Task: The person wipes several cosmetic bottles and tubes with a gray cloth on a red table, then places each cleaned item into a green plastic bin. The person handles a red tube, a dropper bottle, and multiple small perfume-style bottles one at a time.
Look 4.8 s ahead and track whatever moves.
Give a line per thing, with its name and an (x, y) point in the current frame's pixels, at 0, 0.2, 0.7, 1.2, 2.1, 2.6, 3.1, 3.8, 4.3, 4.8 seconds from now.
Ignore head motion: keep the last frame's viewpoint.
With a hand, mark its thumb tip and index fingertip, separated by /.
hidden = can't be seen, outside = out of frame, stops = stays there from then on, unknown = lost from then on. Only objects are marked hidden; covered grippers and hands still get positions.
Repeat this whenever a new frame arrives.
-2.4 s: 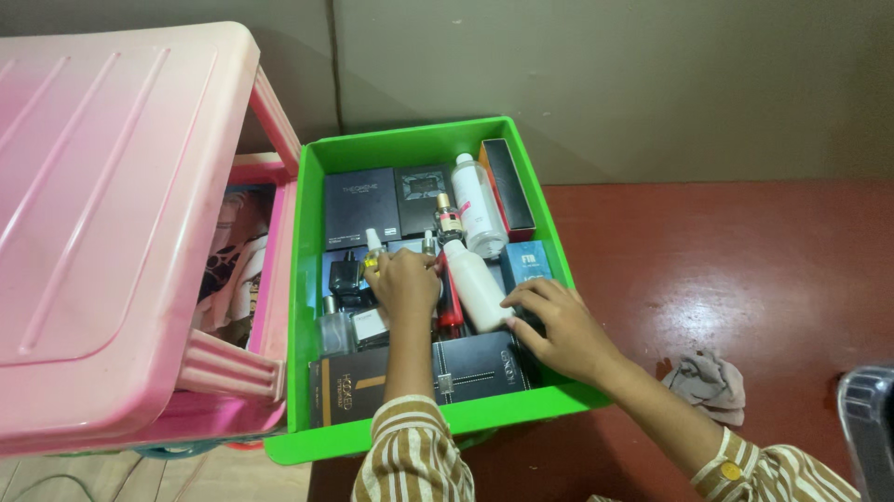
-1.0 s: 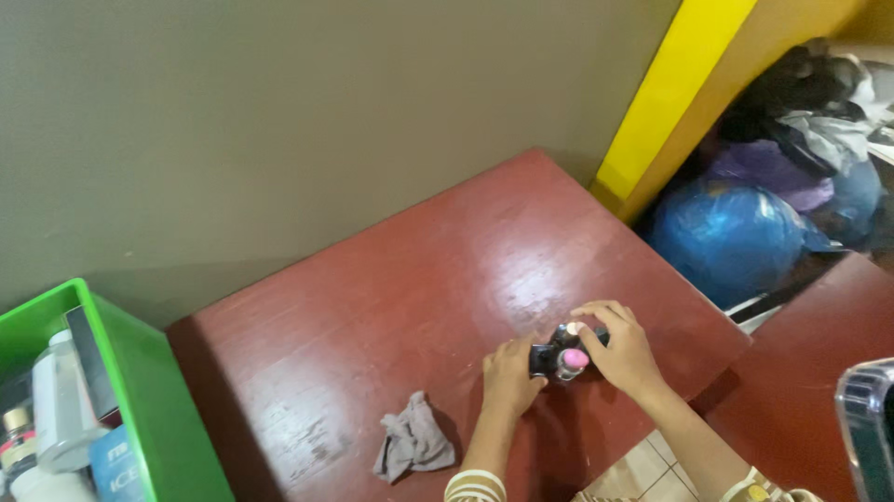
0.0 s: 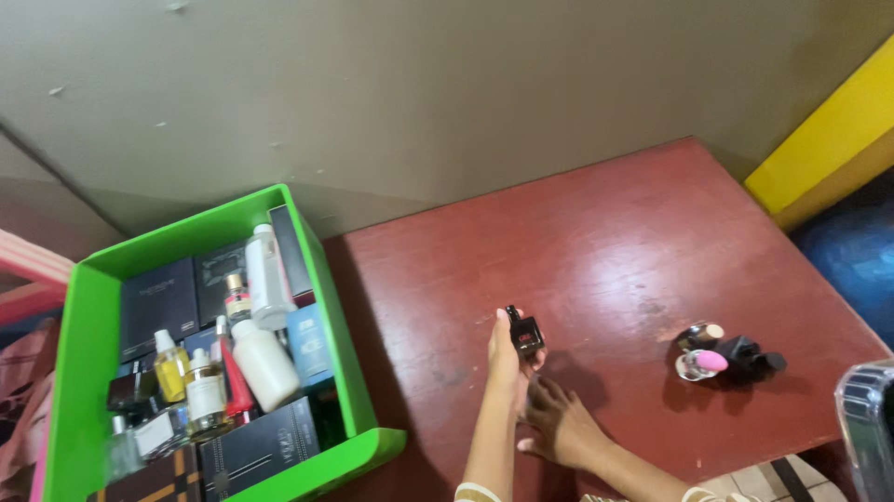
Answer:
gray cloth: (538, 404) (525, 367) (476, 347) (495, 358) (580, 331) (545, 350) (565, 336) (408, 411) (270, 432) (269, 408)
small square black perfume bottle: (525, 335) (507, 336) (511, 375) (517, 374) (570, 358) (551, 373) (553, 344) (416, 382) (375, 389) (364, 390)
left hand: (497, 311)/(520, 318) (482, 315)/(504, 329) (497, 344)/(516, 348) (487, 343)/(515, 339) (540, 345)/(563, 346) (529, 351)/(535, 338) (559, 355)/(547, 341) (438, 408)/(406, 363) (382, 412)/(358, 364) (377, 406)/(356, 368)
right hand: (530, 438)/(522, 401) (541, 377)/(544, 363) (512, 353)/(519, 331) (517, 363)/(531, 339) (575, 349)/(588, 329) (560, 374)/(558, 342) (576, 360)/(578, 332) (457, 398)/(453, 369) (367, 395)/(368, 369) (367, 386)/(367, 366)

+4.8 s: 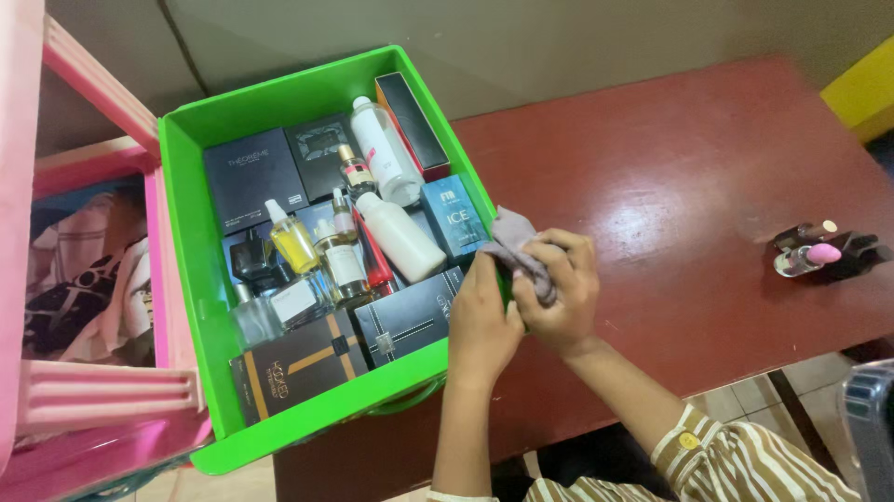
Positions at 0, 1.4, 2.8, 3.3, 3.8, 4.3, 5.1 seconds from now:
gray cloth: (520, 248) (536, 255) (539, 267) (554, 276) (559, 255) (552, 266) (547, 256)
small square black perfume bottle: (504, 276) (514, 280) (510, 281) (521, 262) (528, 260) (524, 266) (524, 269)
left hand: (517, 294)/(499, 253) (520, 300)/(505, 254) (515, 295)/(507, 246) (526, 297)/(515, 242) (538, 291)/(524, 242) (529, 296)/(515, 244) (528, 295)/(511, 244)
right hand: (522, 268)/(529, 245) (534, 277)/(540, 255) (532, 299)/(535, 280) (545, 308)/(551, 272) (562, 246)/(553, 232) (545, 280)/(542, 255) (539, 274)/(535, 248)

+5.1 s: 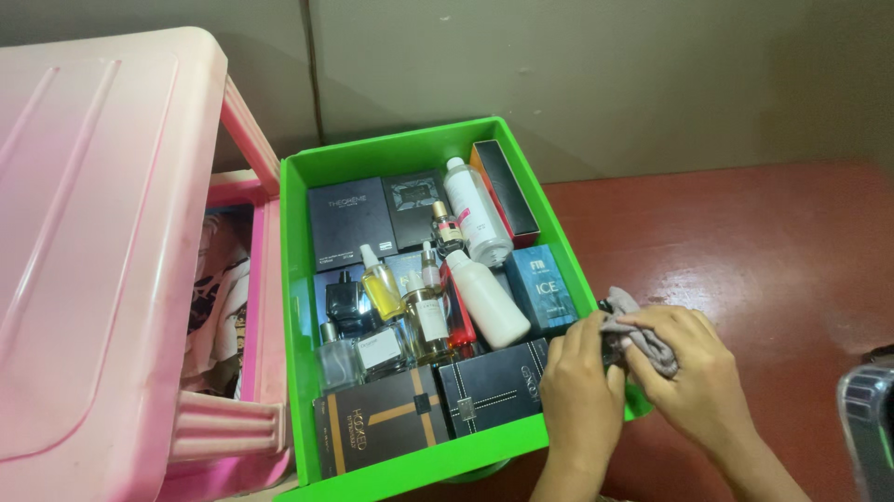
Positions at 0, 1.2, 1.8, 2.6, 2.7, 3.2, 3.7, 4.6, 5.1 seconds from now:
gray cloth: (638, 332) (638, 338) (624, 344) (628, 310) (628, 320) (619, 324) (610, 332) (654, 344) (643, 341)
small square black perfume bottle: (612, 342) (607, 342) (601, 332) (603, 333) (599, 333) (593, 336) (580, 336) (610, 350) (610, 353)
left hand: (614, 369)/(600, 314) (610, 369)/(595, 315) (608, 363)/(593, 310) (612, 361)/(591, 311) (610, 359)/(590, 309) (604, 357)/(581, 312) (589, 363)/(572, 318) (623, 375)/(607, 323) (620, 380)/(606, 328)
right hand: (628, 349)/(625, 322) (614, 365)/(625, 314) (617, 364)/(613, 330) (612, 319)/(613, 293) (613, 333)/(614, 306) (608, 334)/(608, 310) (604, 349)/(601, 325) (642, 354)/(635, 331) (633, 354)/(625, 331)

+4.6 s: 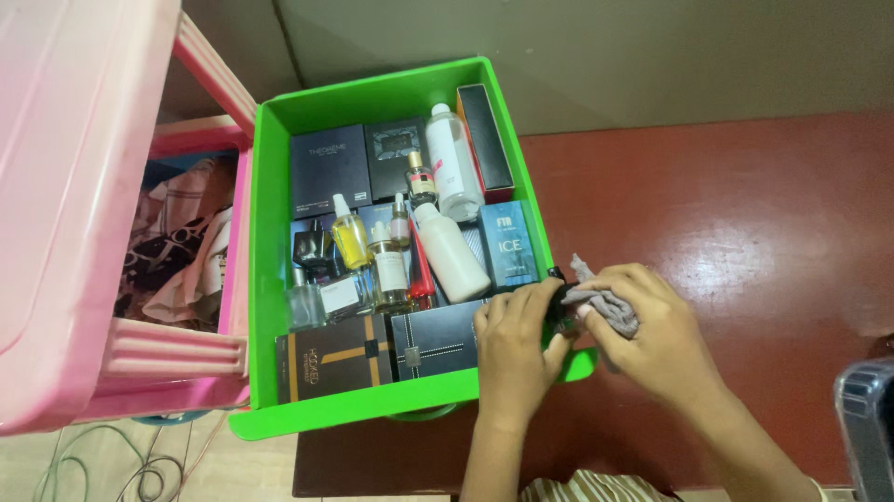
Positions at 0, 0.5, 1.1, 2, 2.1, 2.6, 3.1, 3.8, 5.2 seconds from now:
gray cloth: (602, 303) (594, 299) (592, 311) (595, 304) (588, 320) (612, 307) (597, 309) (589, 309) (589, 307)
left hand: (573, 333)/(557, 281) (572, 338)/(558, 286) (566, 338)/(552, 283) (569, 332)/(555, 278) (565, 338)/(555, 279) (564, 324)/(538, 280) (558, 331)/(534, 287) (561, 332)/(552, 279) (567, 328)/(560, 279)
right hand: (589, 312)/(586, 289) (582, 312)/(578, 289) (579, 331)/(577, 303) (581, 317)/(582, 292) (574, 334)/(574, 307) (600, 292)/(590, 276) (575, 335)/(580, 295) (572, 329)/(570, 300) (569, 300)/(567, 278)

